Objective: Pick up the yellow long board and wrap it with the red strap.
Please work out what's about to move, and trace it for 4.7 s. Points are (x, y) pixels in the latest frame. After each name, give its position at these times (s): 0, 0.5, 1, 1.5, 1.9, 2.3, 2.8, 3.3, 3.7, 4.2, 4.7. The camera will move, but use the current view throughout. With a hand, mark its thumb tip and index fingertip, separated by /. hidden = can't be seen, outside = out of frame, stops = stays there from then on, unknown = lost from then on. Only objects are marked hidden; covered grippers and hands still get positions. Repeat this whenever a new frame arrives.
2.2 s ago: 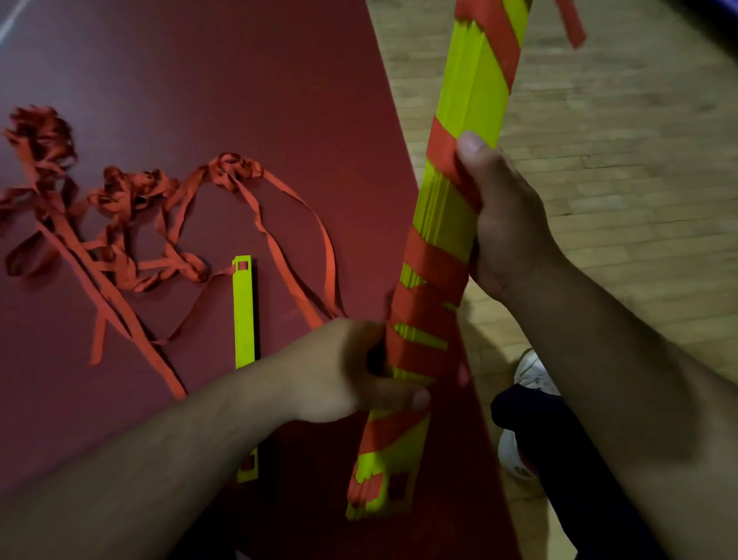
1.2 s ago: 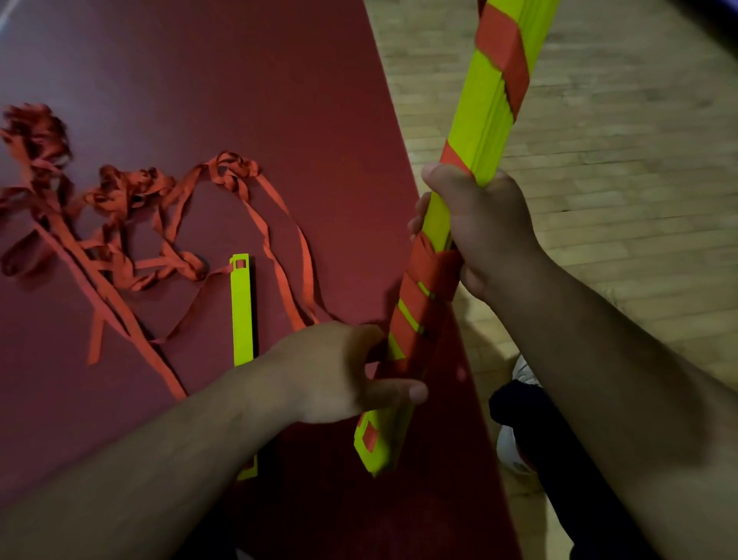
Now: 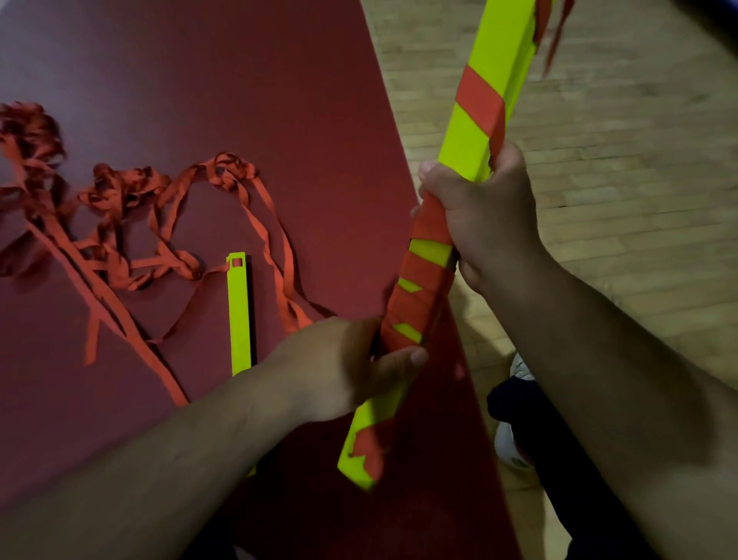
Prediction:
bundle of yellow long boards: (441, 219) (440, 235) (437, 214) (439, 240) (436, 227) (428, 214) (428, 219) (427, 216) (448, 229) (439, 211) (428, 228)
red strap: (302, 314) (322, 315) (295, 312) (320, 317) (290, 319) (299, 305) (300, 317) (301, 316) (317, 313) (286, 309) (321, 326)
left hand: (427, 356)/(369, 360) (427, 380)/(403, 386) (410, 366)/(368, 352) (437, 387)/(432, 383) (428, 374)/(370, 363) (427, 369)/(378, 362) (430, 378)/(378, 372) (436, 372)/(389, 352) (426, 376)/(402, 364) (411, 363)/(361, 352) (437, 410)/(439, 391)
right hand: (418, 161)/(455, 146) (431, 139)/(418, 147) (421, 146)/(441, 157) (453, 137)/(402, 131) (417, 175)/(436, 172) (431, 120)/(433, 134) (394, 156)/(413, 176) (400, 130)/(433, 146) (445, 122)/(429, 146) (435, 120)/(441, 153) (395, 170)/(378, 154)

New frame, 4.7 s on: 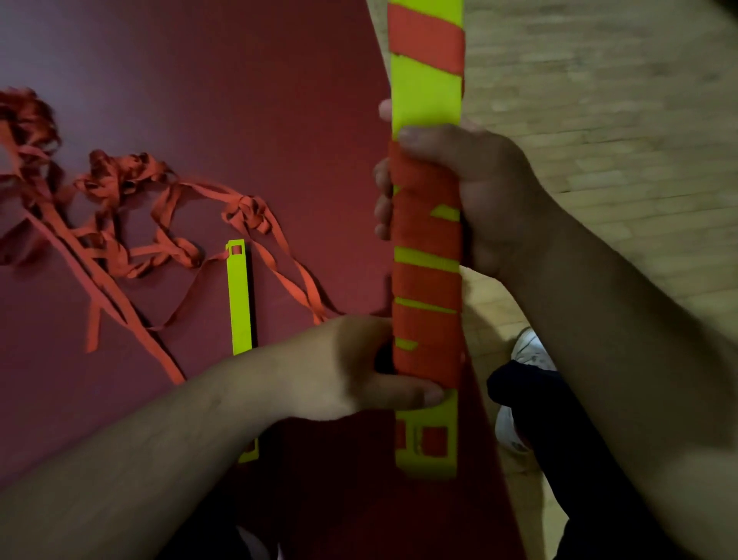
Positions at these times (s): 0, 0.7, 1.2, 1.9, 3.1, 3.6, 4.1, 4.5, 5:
bundle of yellow long boards: (427, 208) (449, 204) (450, 192) (448, 204) (433, 220) (401, 205) (369, 190) (373, 216) (343, 228)
red strap: (317, 309) (318, 304) (284, 300) (301, 311) (311, 310) (296, 278) (271, 227) (239, 142) (227, 137)
left hand: (436, 394)/(438, 375) (432, 398)/(429, 374) (425, 382)/(392, 345) (439, 404)/(424, 357) (446, 380)/(385, 338) unknown
right hand: (393, 146)/(375, 131) (441, 89)/(412, 101) (460, 80)/(462, 114) (436, 119)/(437, 140) (418, 154)/(435, 165) unknown

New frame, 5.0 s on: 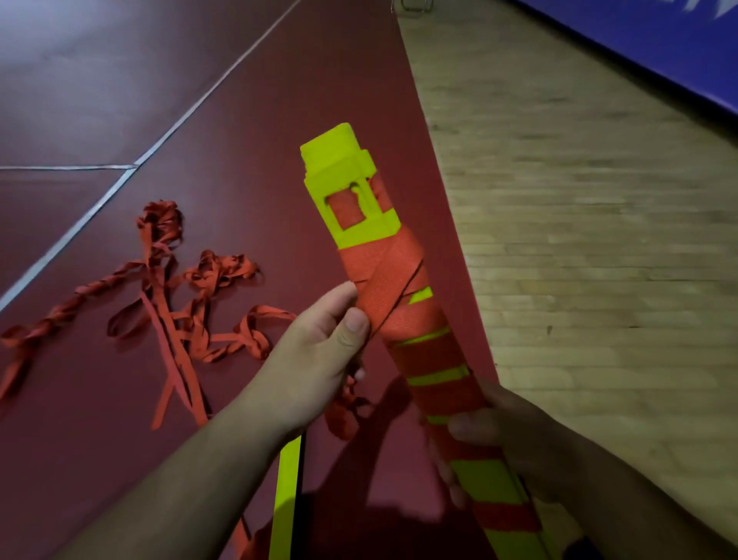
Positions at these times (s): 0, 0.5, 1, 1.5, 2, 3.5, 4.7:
bundle of yellow long boards: (441, 375) (414, 399) (413, 392) (424, 394) (376, 424) (404, 377) (381, 384)
red strap: (371, 307) (365, 319) (349, 306) (348, 324) (280, 356) (307, 324) (319, 315)
left hand: (369, 306)/(388, 294) (367, 307)/(387, 313) (354, 284)/(351, 297) (365, 322)/(351, 338) (268, 349)/(270, 386) (309, 313)/(288, 351) (329, 285)/(340, 323)

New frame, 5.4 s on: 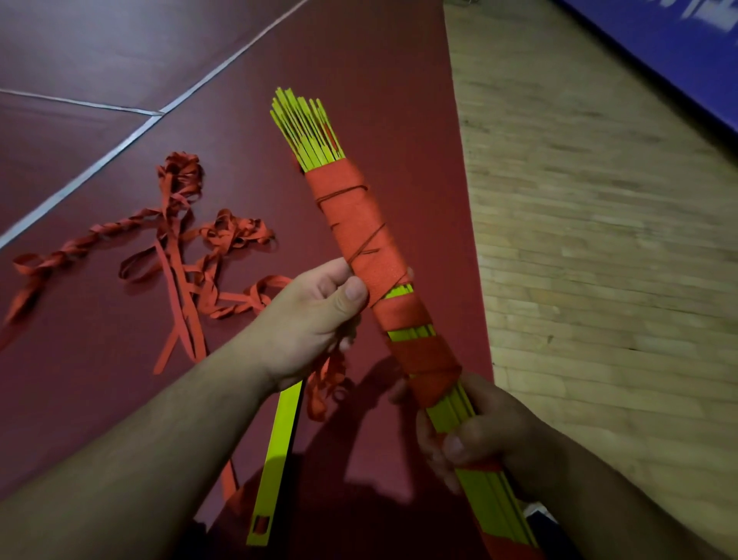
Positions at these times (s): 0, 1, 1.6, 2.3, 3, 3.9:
bundle of yellow long boards: (415, 341) (422, 336) (405, 341) (414, 332) (433, 322) (416, 347)
red strap: (364, 289) (370, 284) (371, 306) (376, 284) (378, 279) (373, 292)
left hand: (367, 279)/(399, 276) (380, 268)/(389, 258) (386, 286)/(391, 289) (372, 277)/(360, 292) (382, 281)/(365, 304) (384, 281)/(379, 315)
right hand: (453, 471)/(394, 408) (420, 383)/(416, 376) (385, 408)/(398, 355) (398, 415)/(402, 385) (419, 398)/(413, 369) (431, 380)/(406, 342)

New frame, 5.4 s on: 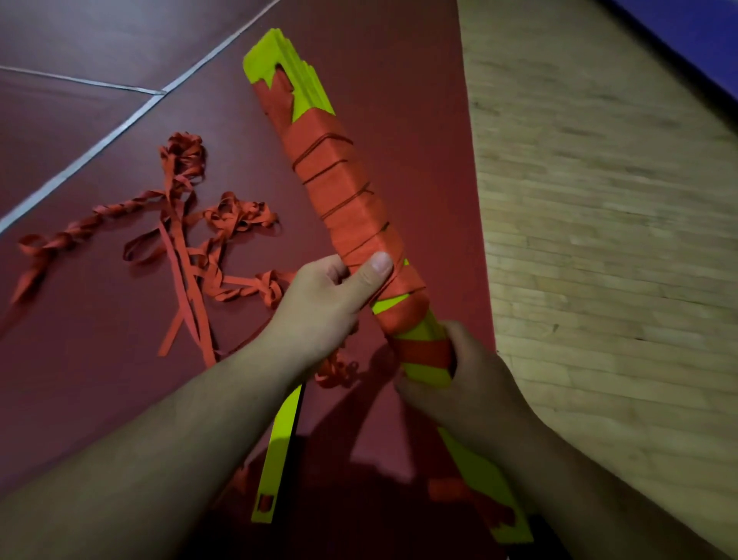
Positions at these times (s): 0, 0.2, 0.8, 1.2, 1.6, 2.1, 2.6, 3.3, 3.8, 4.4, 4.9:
bundle of yellow long boards: (399, 306) (415, 299) (446, 312) (465, 302) (449, 297) (422, 290) (412, 298) (415, 313) (414, 311) (436, 298) (411, 295)
red strap: (371, 277) (376, 281) (372, 277) (381, 296) (368, 273) (375, 268) (377, 282) (376, 286) (386, 297) (396, 283) (387, 296)
left hand: (386, 252)/(372, 291) (388, 257)/(391, 280) (386, 281)/(364, 288) (389, 308)/(386, 303) (360, 278)/(364, 290) (374, 255)/(388, 295) (383, 258)/(410, 281) (379, 252)/(396, 283) (399, 262)/(414, 295) (408, 279)/(381, 297) (403, 267)/(410, 279)
right hand: (390, 383)/(415, 341) (407, 386)/(418, 345) (428, 361)/(441, 331) (440, 349)/(451, 314) (435, 369)/(433, 332) (435, 392)/(399, 370) (435, 376)/(388, 381) (415, 349)/(411, 342) (435, 336)/(401, 401) (432, 366)/(433, 325) (429, 390)/(410, 359)

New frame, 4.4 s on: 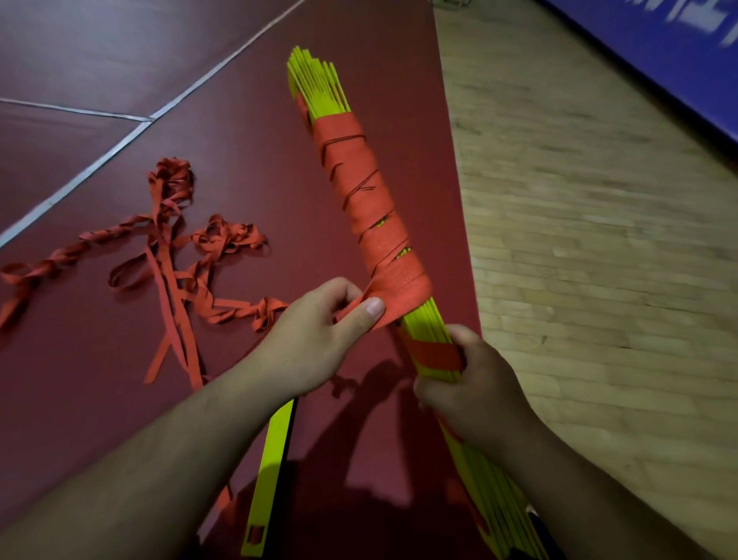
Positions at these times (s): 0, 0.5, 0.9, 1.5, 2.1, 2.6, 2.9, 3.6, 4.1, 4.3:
bundle of yellow long boards: (417, 318) (391, 317) (384, 286) (431, 300) (424, 319) (433, 325) (424, 323) (386, 327) (394, 328) (399, 323)
red strap: (376, 305) (366, 319) (365, 302) (361, 297) (359, 316) (374, 310) (376, 306) (356, 305) (362, 301) (362, 303)
left hand: (387, 301)/(363, 320) (381, 290)/(388, 302) (375, 280)/(378, 285) (358, 293)/(365, 328) (348, 326)/(360, 329) (369, 309)/(365, 341) (373, 310)/(376, 326) (362, 269)/(365, 303) (365, 294)/(367, 310) (370, 292)/(378, 299)
right hand: (414, 386)/(415, 345) (412, 411)/(394, 380) (406, 387)/(422, 334) (436, 402)/(422, 365) (440, 403)/(435, 381) (435, 387)/(437, 369) (426, 399)/(420, 371) (405, 400)/(387, 371) (397, 385)/(391, 367) (410, 385)/(400, 377)

